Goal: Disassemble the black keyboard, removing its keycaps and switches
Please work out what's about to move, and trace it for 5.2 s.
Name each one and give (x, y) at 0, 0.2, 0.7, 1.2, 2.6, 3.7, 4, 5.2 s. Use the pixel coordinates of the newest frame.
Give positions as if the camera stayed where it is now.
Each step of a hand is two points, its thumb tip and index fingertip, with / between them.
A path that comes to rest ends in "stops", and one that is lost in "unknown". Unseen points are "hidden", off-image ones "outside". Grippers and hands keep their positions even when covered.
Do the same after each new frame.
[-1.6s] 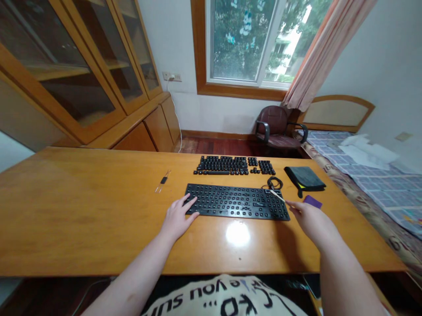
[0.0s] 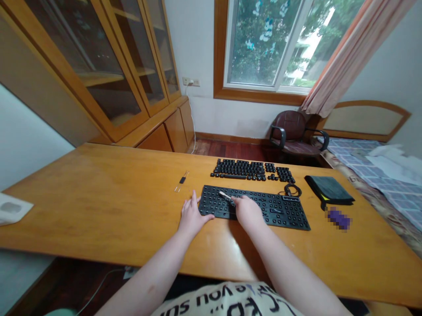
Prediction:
black keyboard base: (254, 207) (254, 207) (254, 207) (254, 207) (249, 201) (249, 216) (251, 221) (250, 224)
small white cleaning brush: (228, 197) (242, 200) (208, 187) (280, 203) (256, 182) (283, 193) (291, 188) (259, 201)
coiled black keyboard cable: (292, 190) (292, 190) (292, 190) (292, 190) (292, 190) (291, 196) (293, 201) (287, 203)
left hand: (212, 216)/(196, 190) (212, 216)/(196, 190) (212, 215)/(194, 190) (212, 215)/(195, 190) (207, 208)/(201, 195) (203, 210)/(202, 196) (201, 209)/(201, 197) (201, 207)/(197, 197)
right hand: (238, 204)/(231, 198) (252, 203)/(245, 200) (218, 191)/(214, 188) (290, 205)/(285, 204) (258, 186)/(257, 187) (286, 199)/(288, 203) (293, 192)/(294, 195) (288, 176)/(286, 171)

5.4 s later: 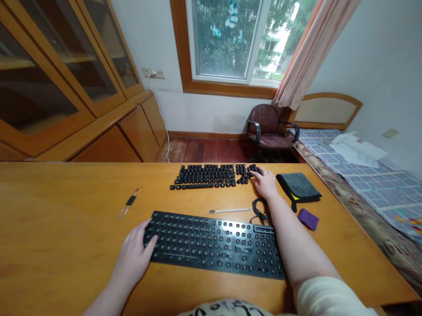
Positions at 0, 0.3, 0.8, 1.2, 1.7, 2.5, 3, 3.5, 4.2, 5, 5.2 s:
right hand: (255, 179)/(251, 172) (253, 180)/(250, 175) (253, 180)/(252, 175) (254, 180)/(253, 178) (255, 180)/(253, 177) (249, 177)/(241, 178) (248, 178)/(241, 178) (247, 178)/(242, 176) (263, 181)/(264, 179) (263, 176)/(262, 176) (260, 176)/(258, 175)

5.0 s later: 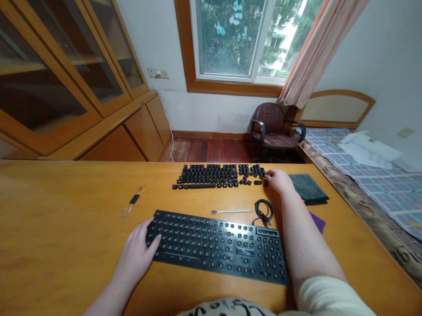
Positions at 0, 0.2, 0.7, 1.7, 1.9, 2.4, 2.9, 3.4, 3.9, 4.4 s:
right hand: (267, 176)/(266, 176) (264, 177)/(262, 175) (261, 175)/(260, 175) (255, 175)/(252, 172) (254, 176)/(251, 174) (253, 177)/(252, 176) (251, 176)/(247, 173) (252, 176)/(249, 174) (266, 175)/(264, 174) (259, 177)/(256, 176)

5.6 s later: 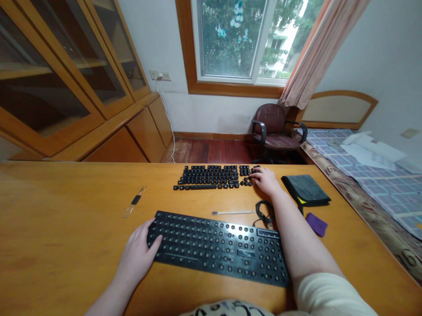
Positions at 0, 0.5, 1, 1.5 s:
right hand: (253, 178)/(250, 177) (255, 178)/(254, 179) (255, 178)/(254, 179) (270, 175)/(270, 176)

